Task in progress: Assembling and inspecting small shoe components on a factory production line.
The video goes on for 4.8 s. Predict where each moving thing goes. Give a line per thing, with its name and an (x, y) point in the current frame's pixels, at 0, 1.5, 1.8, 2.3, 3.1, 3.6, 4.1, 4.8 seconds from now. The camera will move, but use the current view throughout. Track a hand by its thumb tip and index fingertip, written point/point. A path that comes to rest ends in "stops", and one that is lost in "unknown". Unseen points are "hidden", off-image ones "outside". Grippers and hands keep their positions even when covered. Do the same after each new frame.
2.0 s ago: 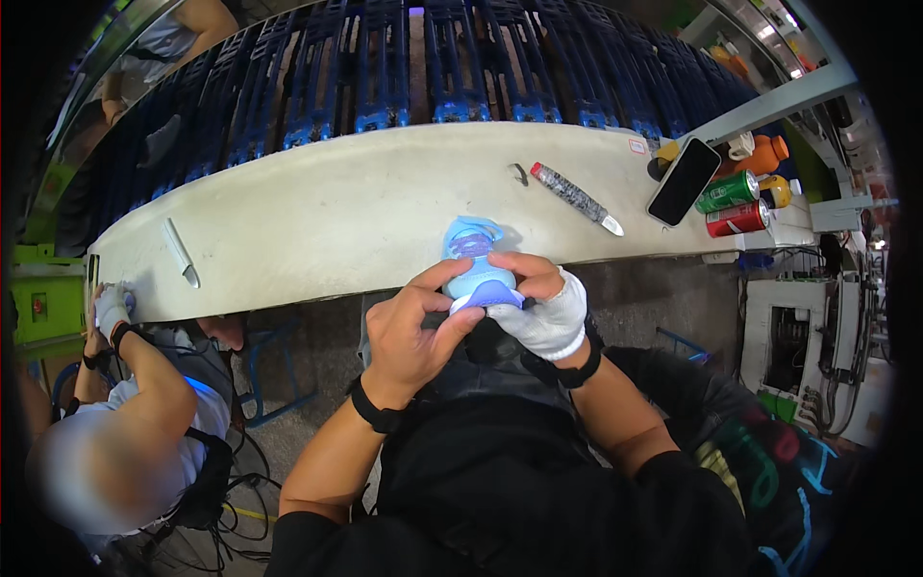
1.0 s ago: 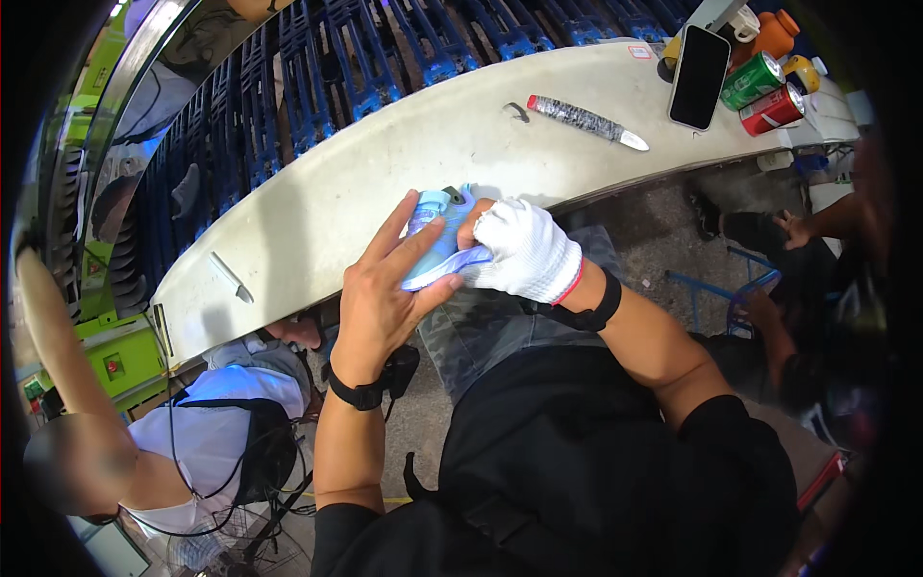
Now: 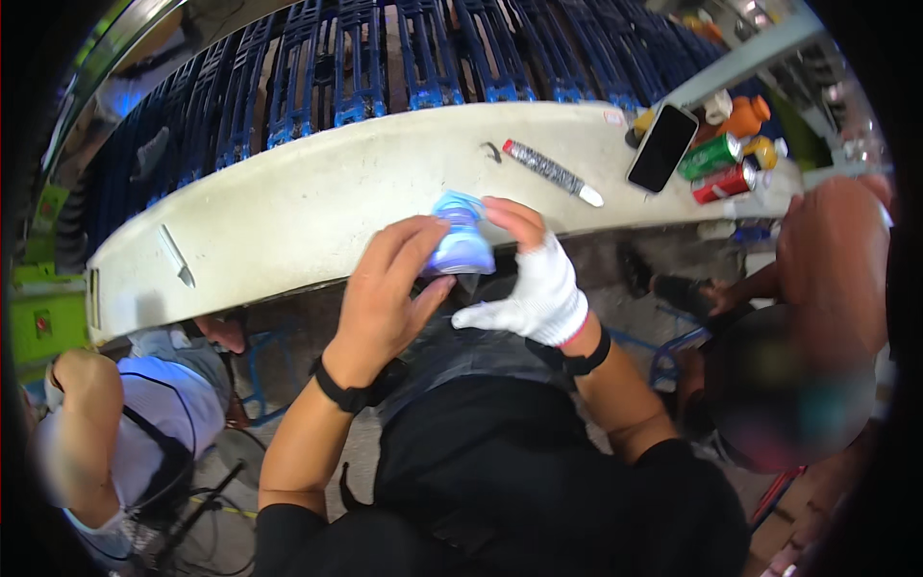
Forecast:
light blue and purple child's sneaker with sole: (460, 239) (441, 267) (483, 254) (442, 190) (434, 183) (452, 178) (389, 260) (432, 236)
left hand: (439, 280)/(444, 227) (460, 303)/(434, 274) (412, 287)/(399, 247) (442, 230)/(429, 170) (434, 211)/(405, 164) (448, 202)/(437, 128) (422, 295)/(389, 226) (402, 286)/(384, 236)
right hand: (460, 309)/(488, 208) (466, 312)/(490, 262) (592, 191)/(532, 207) (429, 221)/(422, 118) (454, 126)/(429, 132) (448, 94)/(411, 106) (422, 258)/(420, 207) (440, 290)/(443, 243)

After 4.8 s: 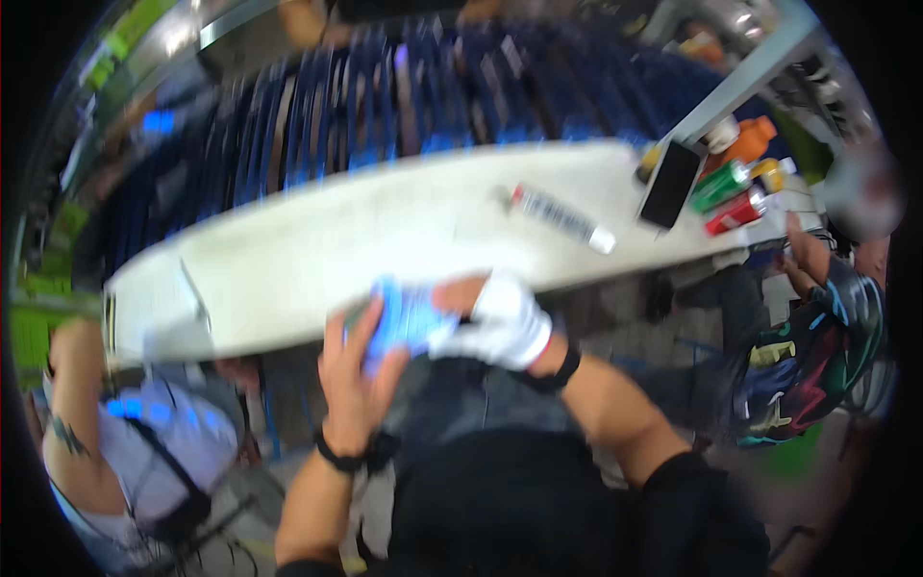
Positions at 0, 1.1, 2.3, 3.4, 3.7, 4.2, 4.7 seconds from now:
left hand: (401, 350)/(381, 301) (333, 258)/(329, 276) (344, 276)/(332, 292) (169, 229)/(158, 203) (172, 223)/(162, 197) (161, 270)/(147, 250) (230, 191)/(227, 165)

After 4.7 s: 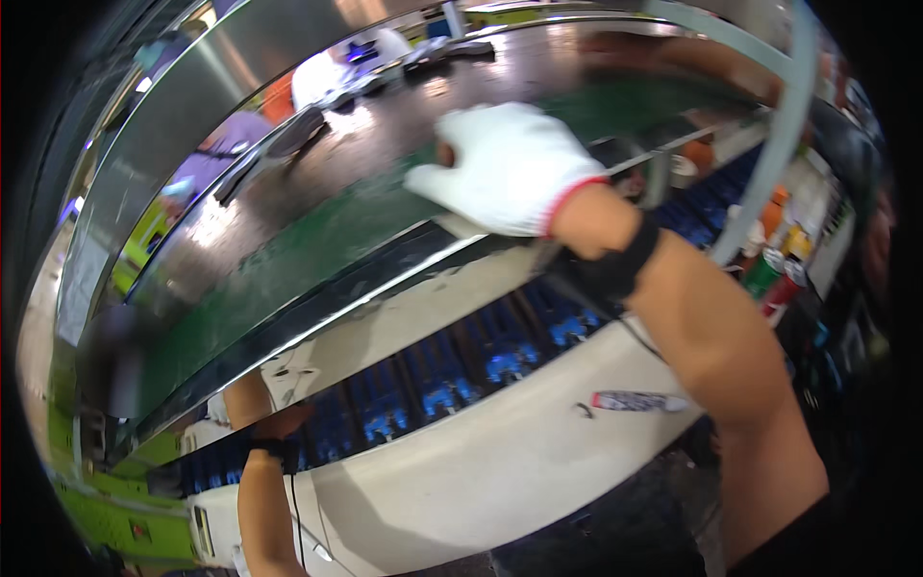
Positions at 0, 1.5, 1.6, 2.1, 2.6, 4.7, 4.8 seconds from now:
white and purple shoe sole: (125, 382) (125, 382) (125, 382) (124, 382) (200, 329) (494, 167) (494, 167)
left hand: (313, 413)/(302, 387) (145, 385)/(126, 390) (151, 373)/(131, 379) (141, 397)/(124, 397) (194, 352)/(192, 342) (324, 194)/(314, 221) (316, 202)/(308, 228)
right hand: (437, 171)/(473, 162) (442, 166)/(483, 151) (453, 166)/(494, 151) (449, 170)/(485, 158) (389, 210)/(432, 149) (494, 35)/(486, 69) (457, 77)/(473, 104)

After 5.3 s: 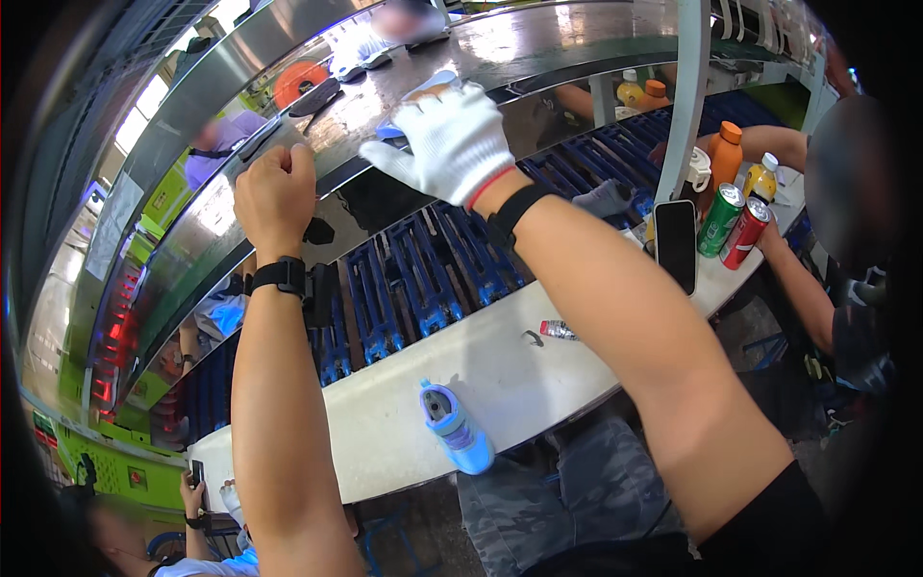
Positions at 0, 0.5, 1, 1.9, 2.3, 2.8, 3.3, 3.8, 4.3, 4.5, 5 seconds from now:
right hand: (370, 153)/(409, 119) (386, 145)/(405, 122) (386, 150)/(405, 124) (385, 149)/(402, 122) (386, 152)/(403, 122) (396, 158)/(401, 119) stops

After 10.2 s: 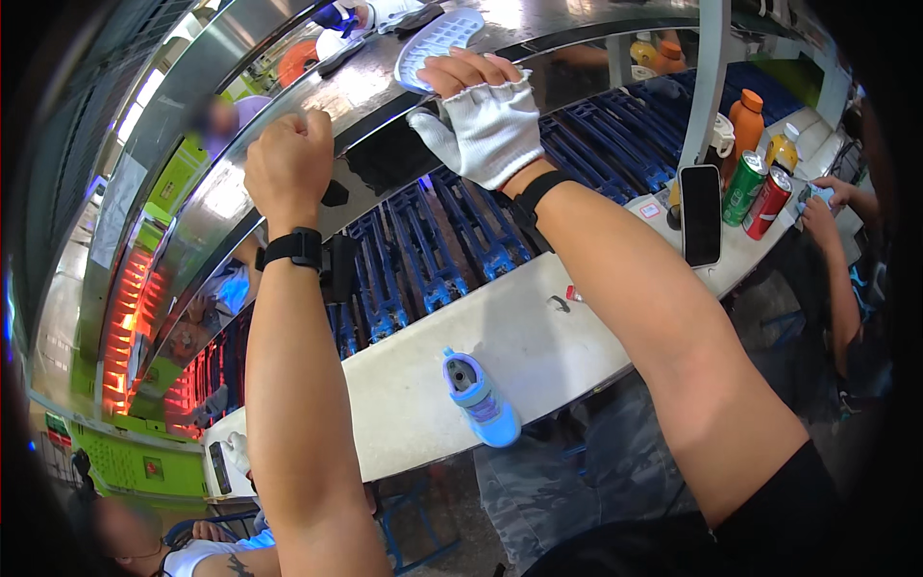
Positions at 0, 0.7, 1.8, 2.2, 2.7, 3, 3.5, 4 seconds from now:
light blue shoe upper on a last: (480, 400) (480, 400) (480, 400) (480, 400) (480, 400) (480, 400) (521, 343) (544, 389)
white and purple shoe sole: (436, 48) (436, 46) (436, 44) (434, 45) (432, 49) (474, 51) (480, 69) (594, 344)
left hand: (312, 115)/(305, 137) (312, 116)/(305, 140) (312, 115)/(304, 135) (312, 115)/(306, 138) (319, 134)/(309, 160) (476, 421)/(444, 375) (553, 370)/(551, 348) (551, 412)/(539, 382)
right hand: (416, 122)/(421, 77) (418, 119)/(419, 73) (420, 118)/(421, 73) (419, 115)/(420, 69) (413, 123)/(415, 79) (458, 122)/(477, 106) (510, 101)/(515, 84) (606, 344)/(600, 335)

